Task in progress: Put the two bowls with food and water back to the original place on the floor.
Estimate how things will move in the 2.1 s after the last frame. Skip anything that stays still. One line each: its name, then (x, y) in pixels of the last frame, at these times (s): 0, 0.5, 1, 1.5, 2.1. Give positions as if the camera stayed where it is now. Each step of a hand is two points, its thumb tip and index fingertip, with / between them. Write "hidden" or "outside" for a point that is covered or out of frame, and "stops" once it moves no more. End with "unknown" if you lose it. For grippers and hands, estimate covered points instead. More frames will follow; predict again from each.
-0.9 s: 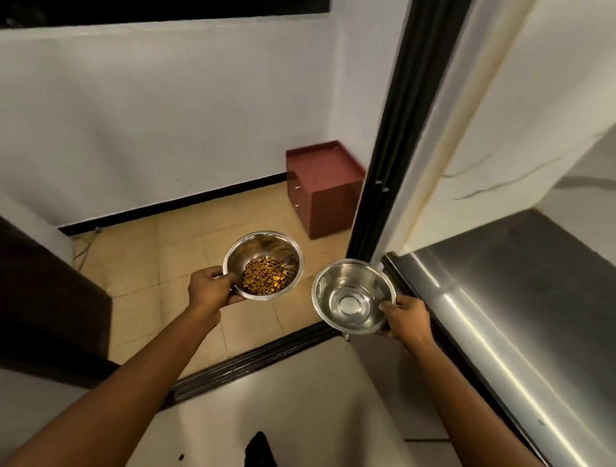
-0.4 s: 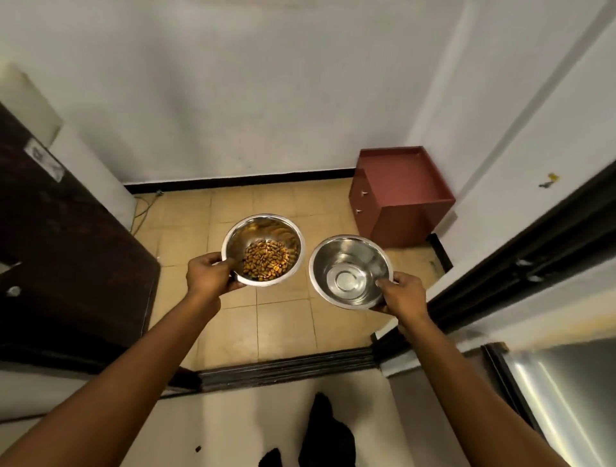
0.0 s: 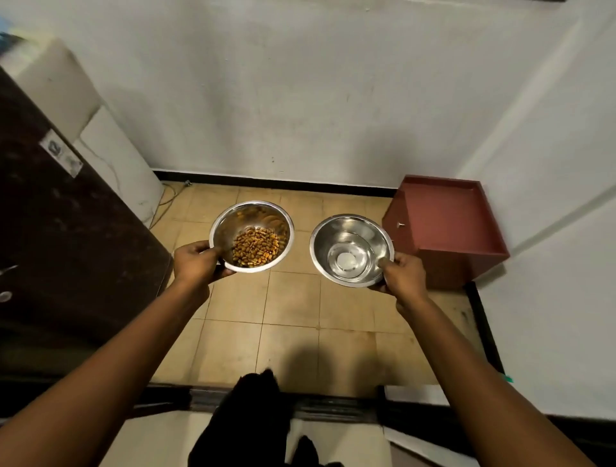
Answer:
steel bowl with pet food: (252, 237) (262, 156) (273, 136) (280, 174) (284, 203)
steel bowl with water: (351, 250) (337, 173) (333, 141) (320, 177) (318, 205)
left hand: (225, 251)/(226, 247) (241, 166)/(241, 163) (262, 144)/(256, 141) (272, 180)/(268, 178) (278, 209)/(274, 207)
right hand: (381, 262)/(377, 259) (356, 185)/(354, 184) (346, 148)/(345, 143) (331, 180)/(330, 175) (325, 211)/(326, 206)

